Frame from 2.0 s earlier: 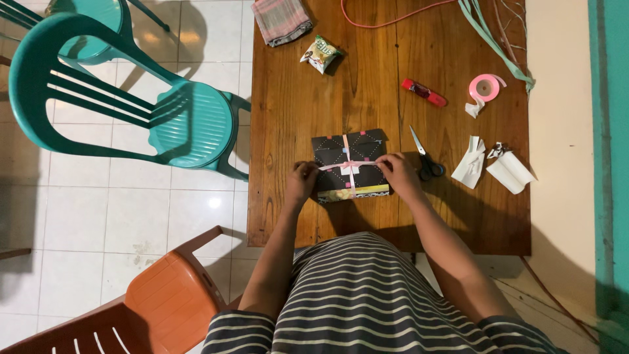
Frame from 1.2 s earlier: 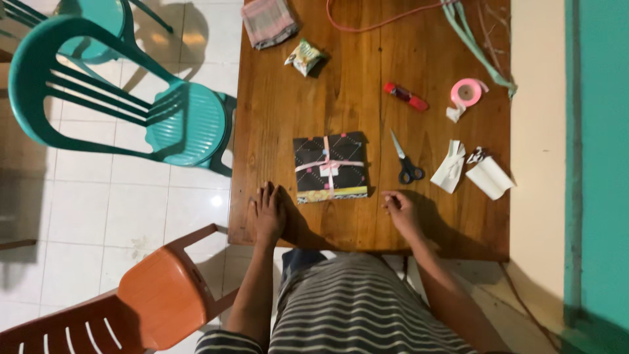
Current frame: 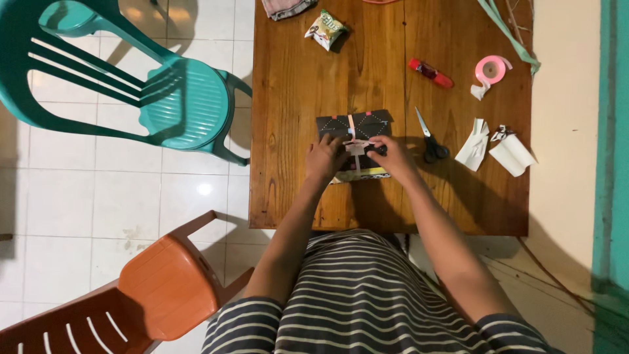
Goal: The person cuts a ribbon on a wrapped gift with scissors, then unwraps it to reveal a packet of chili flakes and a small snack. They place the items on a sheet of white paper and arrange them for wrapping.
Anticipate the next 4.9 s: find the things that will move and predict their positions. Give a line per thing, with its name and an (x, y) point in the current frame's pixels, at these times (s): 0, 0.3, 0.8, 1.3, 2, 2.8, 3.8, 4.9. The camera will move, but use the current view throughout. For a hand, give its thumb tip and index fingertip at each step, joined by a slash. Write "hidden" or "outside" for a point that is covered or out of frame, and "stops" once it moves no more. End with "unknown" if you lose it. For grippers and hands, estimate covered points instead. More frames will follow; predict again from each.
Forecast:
pink ribbon strip: (354, 141) (348, 144) (351, 143) (349, 142) (350, 144) (347, 141) (351, 157) (347, 198)
left hand: (347, 154)/(345, 138) (329, 167)/(330, 155) (313, 177)/(311, 162) (344, 188)/(350, 169) (351, 185)/(352, 163) (344, 169)/(340, 160) (346, 202)/(346, 189) (348, 208)/(355, 201)
right hand: (369, 153)/(372, 139) (364, 152)/(366, 143) (370, 164)/(375, 153) (359, 150)/(363, 144) (365, 157)/(370, 155) (391, 164)/(389, 154) (353, 197)/(346, 185) (360, 215)/(354, 207)

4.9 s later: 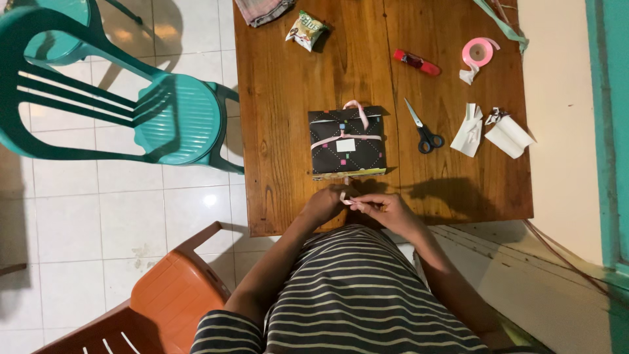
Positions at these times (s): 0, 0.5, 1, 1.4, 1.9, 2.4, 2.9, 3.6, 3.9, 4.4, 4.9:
pink ribbon strip: (347, 193) (374, 194) (448, 170) (387, 135) (371, 139) (374, 118) (358, 126) (363, 90) (365, 88) (356, 79) (356, 79)
pink ribbon strip: (346, 137) (346, 137) (346, 137) (346, 137) (346, 137) (346, 137) (346, 137) (346, 137) (346, 137) (346, 137) (321, 109)
left hand: (348, 202)/(355, 195) (348, 200)/(353, 192) (337, 203)/(339, 201) (253, 155)/(257, 153) (364, 134)/(359, 117) (378, 122)/(376, 114) (322, 147)/(319, 141) (264, 109)/(260, 112) (278, 94)/(274, 93) (317, 131)/(313, 120) (337, 147)/(336, 144)
right hand: (360, 209)/(353, 201) (403, 190)/(393, 182) (582, 145)/(574, 136) (516, 116)/(506, 110) (407, 114)/(400, 111) (411, 104)/(406, 98) (465, 79)/(456, 77) (460, 66)/(459, 65) (428, 67)/(426, 67) (392, 111)/(396, 104) (349, 150)/(349, 142)

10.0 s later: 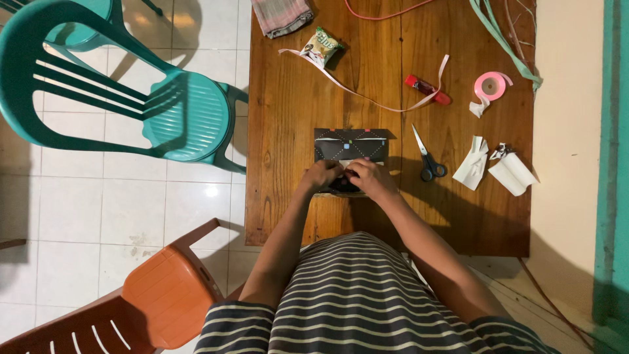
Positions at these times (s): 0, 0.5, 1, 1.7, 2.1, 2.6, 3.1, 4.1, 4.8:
black patterned wrapped gift: (351, 159) (351, 159) (351, 159) (351, 159) (351, 159) (350, 167) (348, 166) (348, 174) (348, 174)
pink ribbon strip: (346, 165) (348, 164) (345, 164) (348, 167) (324, 152) (279, 171) (279, 171) (311, 188) (277, 160)
black-handled scissors: (427, 157) (427, 157) (427, 157) (427, 157) (427, 157) (427, 157) (427, 155) (439, 200) (436, 204)
left hand: (341, 169)/(341, 169) (343, 167)/(341, 166) (342, 166)/(342, 168) (341, 163)/(336, 163) (311, 152)/(310, 151) (324, 179)/(326, 167) (343, 205)/(334, 167) (291, 197)/(293, 189) (198, 165)/(196, 162)
right hand: (349, 176)/(351, 169) (353, 174)/(352, 166) (353, 172)/(351, 163) (351, 171)/(353, 166) (371, 155)/(373, 152) (388, 173)/(387, 166) (422, 174)/(437, 164) (430, 216)/(438, 212) (336, 171)/(332, 175)

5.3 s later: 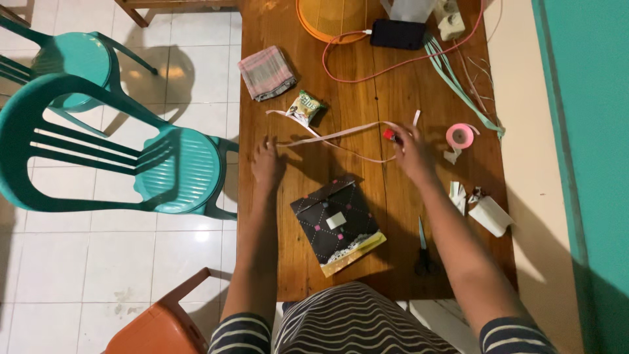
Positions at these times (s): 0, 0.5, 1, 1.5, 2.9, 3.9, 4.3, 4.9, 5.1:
black patterned wrapped gift: (337, 224) (344, 223) (343, 221) (343, 219) (347, 206) stops
pink ribbon strip: (339, 135) (341, 122) (336, 118) stops
black-handled scissors: (424, 249) (424, 249) (424, 249) (428, 246) (361, 243) (358, 234) stops
left hand: (285, 156)/(274, 138) (311, 194)/(310, 186) (320, 236)/(319, 214) (345, 259)/(334, 225) (340, 258)/(341, 237) stops
right hand: (396, 146)/(396, 128) (393, 135)/(394, 124) (426, 207)/(430, 198) (424, 262)/(437, 251) (364, 263)/(373, 246) (362, 251)/(369, 237) (366, 249)/(372, 235) (369, 253)/(372, 237) (372, 250)/(374, 236)

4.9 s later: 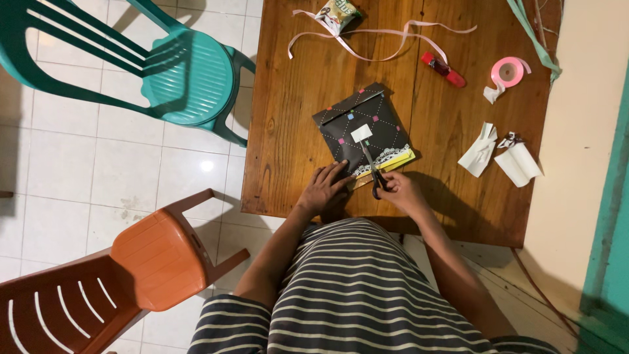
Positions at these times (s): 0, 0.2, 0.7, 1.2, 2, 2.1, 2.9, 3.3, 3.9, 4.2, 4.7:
black patterned wrapped gift: (364, 136) (364, 136) (365, 136) (363, 138) (362, 138) (360, 138) (361, 138) (361, 138) (362, 137) (361, 138) (347, 147)
black-handled scissors: (372, 167) (375, 167) (372, 171) (376, 167) (369, 164) (367, 161) (370, 164) (370, 164) (367, 165) (417, 187) (428, 126)
left hand: (346, 195)/(353, 175) (347, 195)/(353, 175) (346, 196)/(354, 176) (345, 197)/(353, 177) (344, 199)/(350, 178) (343, 199)/(350, 178) (344, 199)/(351, 179) (344, 198)/(352, 179) (344, 198)/(353, 178) (338, 185)/(342, 163) (329, 169)/(316, 155)
right hand: (378, 192)/(383, 177) (382, 190)/(386, 177) (377, 196)/(381, 186) (385, 183)/(382, 181) (372, 186)/(378, 170) (370, 184)/(375, 170) (371, 183)/(376, 168) (372, 182)/(377, 168) (370, 190)/(379, 173) (417, 203)/(423, 187) (431, 146)/(437, 133)

